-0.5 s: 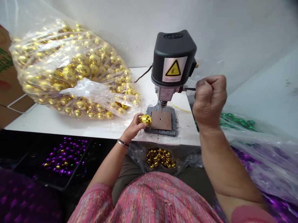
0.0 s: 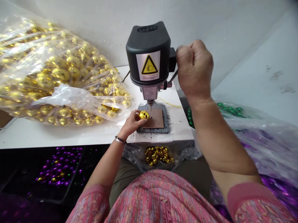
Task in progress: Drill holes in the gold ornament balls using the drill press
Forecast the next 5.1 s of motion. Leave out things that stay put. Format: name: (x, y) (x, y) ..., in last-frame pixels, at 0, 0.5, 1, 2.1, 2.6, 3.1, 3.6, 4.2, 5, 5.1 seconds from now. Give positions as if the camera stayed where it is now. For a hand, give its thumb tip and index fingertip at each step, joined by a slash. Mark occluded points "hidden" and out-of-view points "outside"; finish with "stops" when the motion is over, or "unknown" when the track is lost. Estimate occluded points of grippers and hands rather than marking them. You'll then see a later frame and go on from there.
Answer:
drill press lever with red knob: (176, 74) (173, 73) (174, 73) (176, 100) (175, 94) (176, 85) (176, 86) (175, 85) (173, 74) (173, 73)
gold ornament ball: (144, 115) (149, 114) (152, 114) (152, 114) (153, 115) (160, 152) hidden hidden hidden hidden
gold ornament ball: hidden hidden hidden hidden hidden hidden hidden (134, 124) (148, 115) (148, 115)
left hand: (146, 120)/(141, 112) (150, 120)/(149, 110) (153, 120)/(153, 110) (155, 121)/(154, 109) (155, 121)/(154, 109) (133, 123)/(137, 118) (113, 119)/(113, 113) (135, 126)/(136, 117) (149, 120)/(147, 111) (149, 120)/(148, 111)
right hand: (180, 46)/(187, 60) (176, 37)/(183, 51) (174, 40)/(185, 52) (176, 103)/(174, 103) (180, 94)/(178, 97) (183, 75)/(184, 82) (182, 78)/(184, 84) (180, 72)/(181, 80) (181, 36)/(182, 49) (181, 36)/(183, 50)

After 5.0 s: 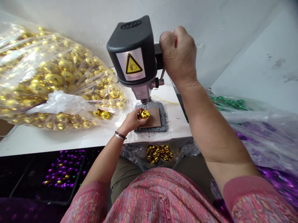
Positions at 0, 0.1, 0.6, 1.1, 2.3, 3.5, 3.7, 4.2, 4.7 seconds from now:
drill press lever with red knob: (164, 71) (164, 70) (164, 70) (170, 83) (166, 99) (165, 85) (166, 85) (166, 82) (166, 77)
gold ornament ball: hidden hidden hidden hidden hidden (111, 114) (118, 119) (139, 116) (145, 113)
left hand: (146, 120)/(144, 110) (146, 119)/(145, 110) (151, 118)/(150, 107) (151, 120)/(149, 107) (152, 120)/(151, 107) (116, 117)/(112, 115) (116, 118)/(120, 113) (141, 117)/(140, 111) (148, 117)/(144, 108)
right hand: (169, 30)/(170, 44) (169, 30)/(171, 44) (162, 34)/(174, 46) (165, 77)/(170, 82) (168, 104)/(167, 105) (170, 77)/(173, 82) (171, 77)/(172, 82) (169, 72)/(169, 78) (163, 55)/(171, 67)

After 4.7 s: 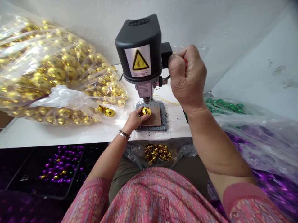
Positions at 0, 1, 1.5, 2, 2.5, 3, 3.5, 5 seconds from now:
drill press lever with red knob: (170, 76) (172, 91) (171, 95) (170, 96) (170, 81) (171, 82) (169, 83) (171, 75)
gold ornament ball: (146, 111) (151, 113) (151, 113) (150, 112) (150, 123) hidden hidden hidden
gold ornament ball: hidden hidden hidden hidden hidden hidden (127, 122) (149, 112)
left hand: (148, 115)/(145, 107) (153, 118)/(150, 106) (153, 118)/(151, 106) (153, 119)/(151, 107) (153, 132)/(152, 115) (113, 113)/(109, 111) (125, 126)/(127, 115) (152, 115)/(148, 108)
right hand: (169, 53)/(176, 66) (168, 91)/(171, 94) (170, 99)/(170, 100) (169, 102)/(170, 104) (175, 68)/(177, 76) (174, 75)/(177, 79) (174, 75)/(176, 80) (167, 52)/(179, 65)

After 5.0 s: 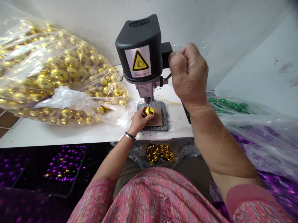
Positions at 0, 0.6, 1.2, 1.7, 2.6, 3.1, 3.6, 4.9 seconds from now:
drill press lever with red knob: (171, 75) (173, 80) (171, 94) (171, 96) (169, 84) (169, 83) (172, 83) (169, 84)
left hand: (153, 115)/(149, 108) (154, 117)/(149, 107) (154, 118)/(149, 107) (155, 118)/(150, 107) (108, 116)/(109, 112) unknown
right hand: (167, 52)/(179, 65) (167, 76)/(174, 81) (169, 99)/(170, 99) (171, 101)/(171, 101) (174, 76)/(175, 82) (173, 79)/(175, 83) (177, 81)/(178, 84) (175, 80)/(175, 85)

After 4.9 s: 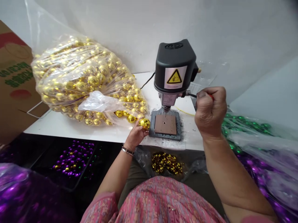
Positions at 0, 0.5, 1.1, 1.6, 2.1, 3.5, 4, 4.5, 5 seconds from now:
drill press lever with red knob: (194, 96) (197, 94) (199, 93) (200, 93) (196, 100) (197, 95) stops
gold ornament ball: (145, 124) (154, 123) (160, 119) (164, 119) (165, 120) (165, 124) (166, 173) hidden hidden
gold ornament ball: hidden hidden hidden hidden hidden hidden (136, 121) (139, 120) (163, 118)
left hand: (143, 125)/(144, 117) (158, 127)/(153, 119) (161, 124)/(159, 115) (164, 124)/(165, 114) (166, 126)/(167, 115) (165, 132)/(166, 118) (139, 122)/(141, 117) (144, 121)/(138, 114) (164, 120)/(160, 115)
right hand: (202, 93)/(200, 97) (202, 90)/(198, 96) (204, 89)/(195, 92) (201, 89)/(198, 95) (194, 100)/(195, 103) (203, 85)/(204, 93) unknown

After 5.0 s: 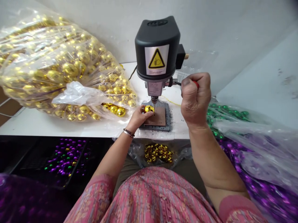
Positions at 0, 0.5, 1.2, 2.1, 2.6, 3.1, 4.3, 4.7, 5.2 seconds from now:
drill press lever with red knob: (182, 84) (183, 84) (181, 93) (181, 85) (180, 86) (182, 86) (184, 78) (183, 79) (178, 90)
gold ornament ball: (149, 110) (156, 112) (155, 112) (152, 114) (154, 166) hidden hidden hidden hidden
gold ornament ball: hidden hidden hidden hidden hidden (137, 118) hidden (155, 112) (155, 112)
left hand: (153, 112)/(149, 108) (156, 118)/(154, 106) (157, 118)/(154, 106) (157, 121)/(155, 108) (124, 112)/(122, 109) (138, 121)/(135, 111) unknown
right hand: (186, 79)/(185, 85) (185, 80)/(183, 85) (180, 97)/(179, 98) (189, 82)/(184, 87) (188, 82)/(185, 86) (187, 83)/(183, 87) (180, 60)/(192, 73) (184, 65)/(189, 77) (181, 95)/(176, 98)

